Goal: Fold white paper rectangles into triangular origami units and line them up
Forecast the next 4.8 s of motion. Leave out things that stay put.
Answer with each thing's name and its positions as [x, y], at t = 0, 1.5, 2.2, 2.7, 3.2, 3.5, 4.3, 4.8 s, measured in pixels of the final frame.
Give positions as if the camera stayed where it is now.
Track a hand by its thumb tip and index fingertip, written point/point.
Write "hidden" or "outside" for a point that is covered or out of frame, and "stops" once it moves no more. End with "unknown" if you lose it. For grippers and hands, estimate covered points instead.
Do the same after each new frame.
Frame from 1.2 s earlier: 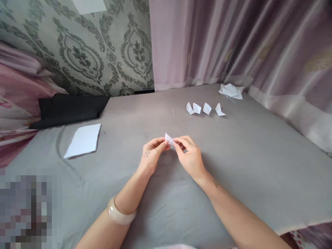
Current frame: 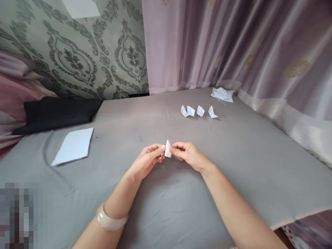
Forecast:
right hand: [170, 149]/[168, 152] [167, 148]/[168, 143] [166, 146]/[167, 154] [167, 146]/[169, 155] [164, 150]/[165, 161] [167, 146]/[171, 156] [169, 149]/[165, 148] [169, 148]/[165, 148]

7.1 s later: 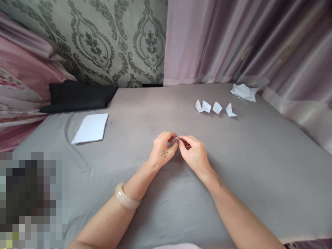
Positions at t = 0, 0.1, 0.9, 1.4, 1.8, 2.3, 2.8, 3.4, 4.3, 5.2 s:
left hand: [176, 142]/[178, 139] [176, 141]/[178, 140] [177, 141]/[180, 141] [179, 143]/[183, 143] [179, 145]/[183, 145] [181, 145]/[184, 145] [179, 141]/[182, 142] [174, 137]/[178, 136] [174, 142]/[176, 143] [175, 144]/[178, 145]
right hand: [181, 141]/[176, 139] [181, 141]/[176, 139] [182, 141]/[177, 140] [183, 143]/[180, 143] [183, 145]/[181, 144] [183, 145]/[180, 144] [182, 141]/[180, 141] [185, 137]/[182, 136] [186, 143]/[183, 144] [186, 144]/[183, 147]

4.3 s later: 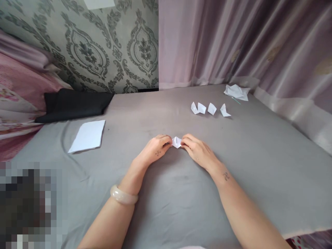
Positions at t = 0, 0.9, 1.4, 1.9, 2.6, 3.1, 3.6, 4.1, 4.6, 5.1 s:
folded white paper origami piece: [177, 142] [177, 144] [177, 143] [176, 144] [177, 145] [176, 145] [174, 147] [174, 150] [174, 141] [175, 140]
left hand: [171, 145]/[173, 146] [173, 147]/[176, 148] [174, 145]/[177, 147] [173, 146]/[175, 148] [176, 147]/[175, 149] [175, 142]/[175, 139] [172, 141]/[171, 139] [171, 142]/[171, 140] [168, 132]/[170, 135] [177, 141]/[174, 137]
right hand: [183, 145]/[181, 146] [183, 146]/[180, 150] [182, 147]/[178, 146] [180, 148]/[177, 148] [179, 147]/[178, 150] [177, 145]/[178, 148] [176, 149]/[176, 151] [175, 154]/[177, 158] [175, 149]/[176, 153] [175, 148]/[175, 152]

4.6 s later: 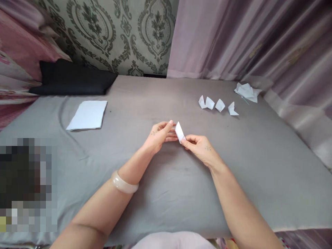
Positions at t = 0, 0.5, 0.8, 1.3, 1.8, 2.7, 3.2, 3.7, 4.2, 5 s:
folded white paper origami piece: [179, 132] [182, 131] [178, 132] [177, 132] [179, 136] [176, 134] [184, 128] [185, 128] [184, 132] [190, 131]
left hand: [175, 122]/[176, 126] [185, 132]/[181, 128] [180, 127]/[177, 129] [177, 126]/[173, 128] [177, 126]/[174, 130] [176, 126]/[172, 130] [184, 130]/[184, 128] [185, 129]/[182, 131] [182, 126]/[184, 129] [186, 130]/[191, 128]
right hand: [181, 141]/[181, 144] [180, 139]/[179, 143] [177, 141]/[177, 144] [175, 140]/[179, 142] [176, 137]/[175, 139] [174, 140]/[174, 144] [181, 135]/[181, 140] [183, 135]/[182, 135] [187, 136]/[181, 132] [187, 137]/[184, 131]

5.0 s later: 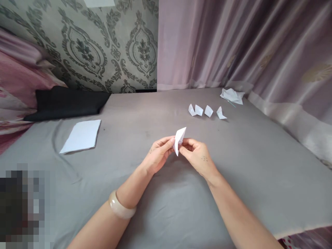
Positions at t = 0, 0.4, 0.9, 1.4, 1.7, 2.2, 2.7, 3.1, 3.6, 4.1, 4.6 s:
folded white paper origami piece: [179, 140] [182, 140] [181, 141] [185, 143] [184, 144] [180, 149] [181, 148] [181, 143] [180, 143] [178, 144] [177, 145]
left hand: [176, 139]/[180, 138] [178, 142]/[183, 141] [178, 144]/[179, 142] [180, 146]/[180, 150] [181, 147]/[180, 154] [181, 145]/[175, 157] [183, 146]/[177, 158] [180, 144]/[177, 152] [181, 148]/[179, 142] [178, 144]/[179, 142] [176, 146]/[177, 147]
right hand: [178, 146]/[175, 141] [179, 146]/[178, 150] [179, 146]/[178, 139] [180, 143]/[179, 142] [180, 144]/[180, 144] [180, 142]/[180, 149] [182, 139]/[179, 144] [180, 141]/[180, 148] [179, 143]/[175, 142] [181, 145]/[174, 142] [178, 147]/[174, 149]

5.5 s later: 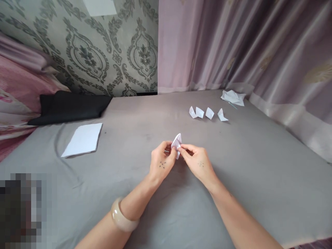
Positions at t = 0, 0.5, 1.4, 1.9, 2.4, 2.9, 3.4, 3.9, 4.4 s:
folded white paper origami piece: [177, 145] [179, 145] [177, 146] [177, 149] [182, 153] [182, 159] [173, 146] [173, 145] [176, 147]
left hand: [176, 148]/[176, 146] [177, 150]/[178, 147] [176, 149]/[177, 155] [179, 148]/[179, 153] [184, 153]/[184, 160] [183, 151]/[183, 155] [169, 141]/[168, 143] [168, 143]/[166, 142] [171, 146]/[172, 145]
right hand: [179, 148]/[177, 146] [181, 148]/[178, 151] [179, 151]/[179, 155] [182, 147]/[181, 152] [185, 145]/[181, 146] [181, 147]/[175, 150] [176, 152]/[173, 147] [179, 151]/[174, 146] [182, 148]/[180, 151]

